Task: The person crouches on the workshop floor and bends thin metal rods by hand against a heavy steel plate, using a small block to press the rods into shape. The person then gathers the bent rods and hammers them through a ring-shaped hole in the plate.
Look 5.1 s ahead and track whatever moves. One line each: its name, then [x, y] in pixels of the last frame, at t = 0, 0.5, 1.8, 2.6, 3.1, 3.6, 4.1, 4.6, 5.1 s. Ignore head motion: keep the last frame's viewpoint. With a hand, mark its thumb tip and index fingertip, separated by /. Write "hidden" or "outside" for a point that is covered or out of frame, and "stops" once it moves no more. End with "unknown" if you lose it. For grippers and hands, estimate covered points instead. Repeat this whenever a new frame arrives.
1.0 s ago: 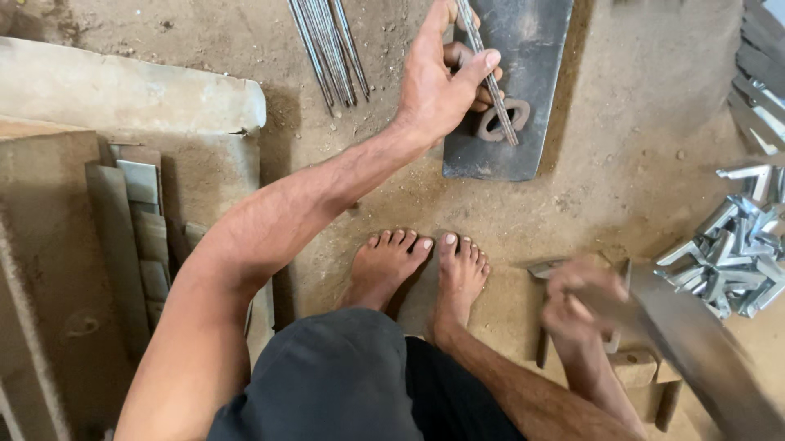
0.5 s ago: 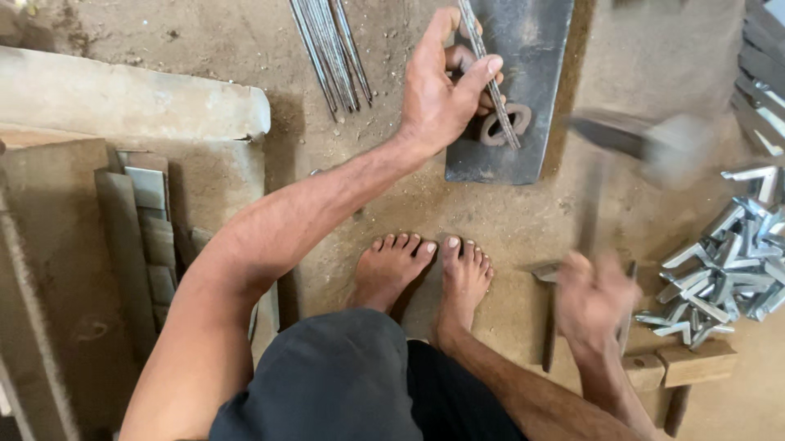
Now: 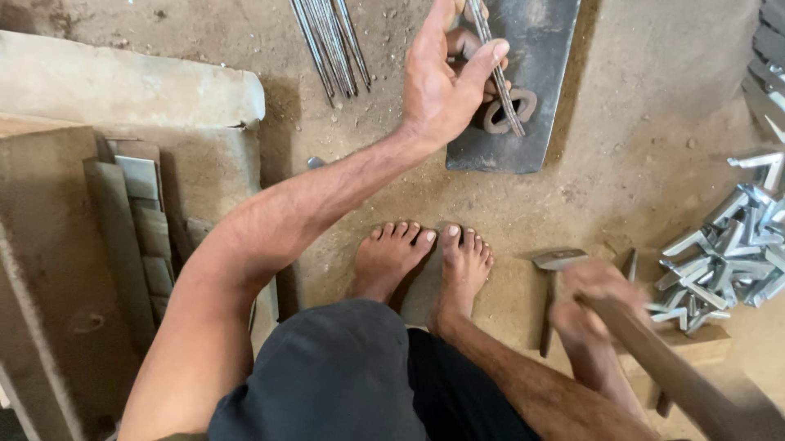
metal hammer with wooden handle: [675, 374] [593, 175] [557, 180] [601, 186] [588, 196] [601, 141] [618, 156] [562, 137] [610, 150]
small bundle of thin metal rods: [494, 64] [491, 58] [497, 55] [502, 66] [500, 43] outside outside outside [529, 4]
left hand: [500, 44]/[485, 8] [500, 52]/[485, 17] [509, 63]/[498, 32] [512, 74]/[502, 37] [507, 43]/[495, 22] outside outside outside outside
right hand: [577, 292]/[573, 275] [567, 249]/[569, 255] [548, 236]/[561, 246] [580, 257]/[584, 262] [564, 245]/[571, 252] [570, 232]/[619, 201] [567, 227]/[617, 209] [550, 221]/[589, 205] [563, 228]/[600, 206]

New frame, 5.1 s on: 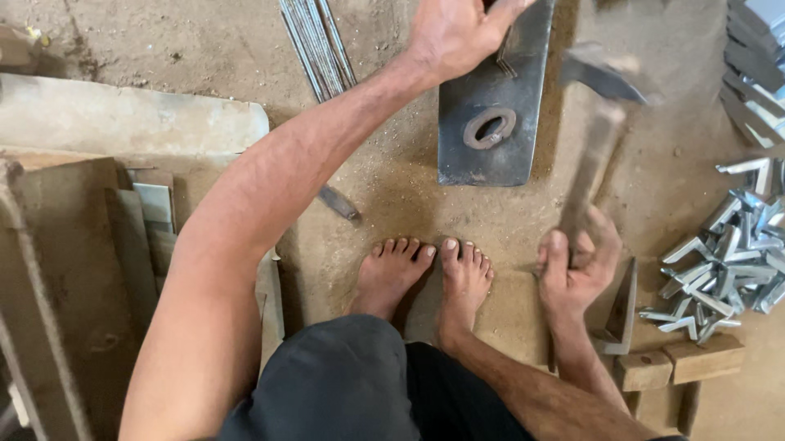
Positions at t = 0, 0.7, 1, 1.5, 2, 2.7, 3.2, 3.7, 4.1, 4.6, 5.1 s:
metal hammer with wooden handle: [594, 159] [559, 196] [558, 194] [559, 194] [559, 194] [572, 191] [567, 193] [596, 223] [540, 206] [601, 237] [653, 320]
small bundle of thin metal rods: [507, 31] [388, 142] stops
small bundle of thin metal rods: hidden hidden hidden [294, 54] [354, 14] [508, 109] [476, 71] [475, 75] stops
left hand: outside/[485, 18] [354, 70]/[325, 74] [334, 53]/[300, 37] [305, 62]/[295, 59] [357, 8]/outside [517, 126]/[529, 104] [488, 76]/[483, 55] [482, 73]/[473, 50] [481, 75]/[471, 56] stops
right hand: [556, 235]/[589, 213] [539, 243]/[565, 226] [539, 244]/[563, 226] [540, 243]/[563, 226] [539, 242]/[563, 226] [520, 214]/[512, 200] [542, 213]/[568, 194] [565, 273]/[573, 269] [538, 258]/[542, 269] [554, 283]/[560, 276] [547, 257]/[552, 261]

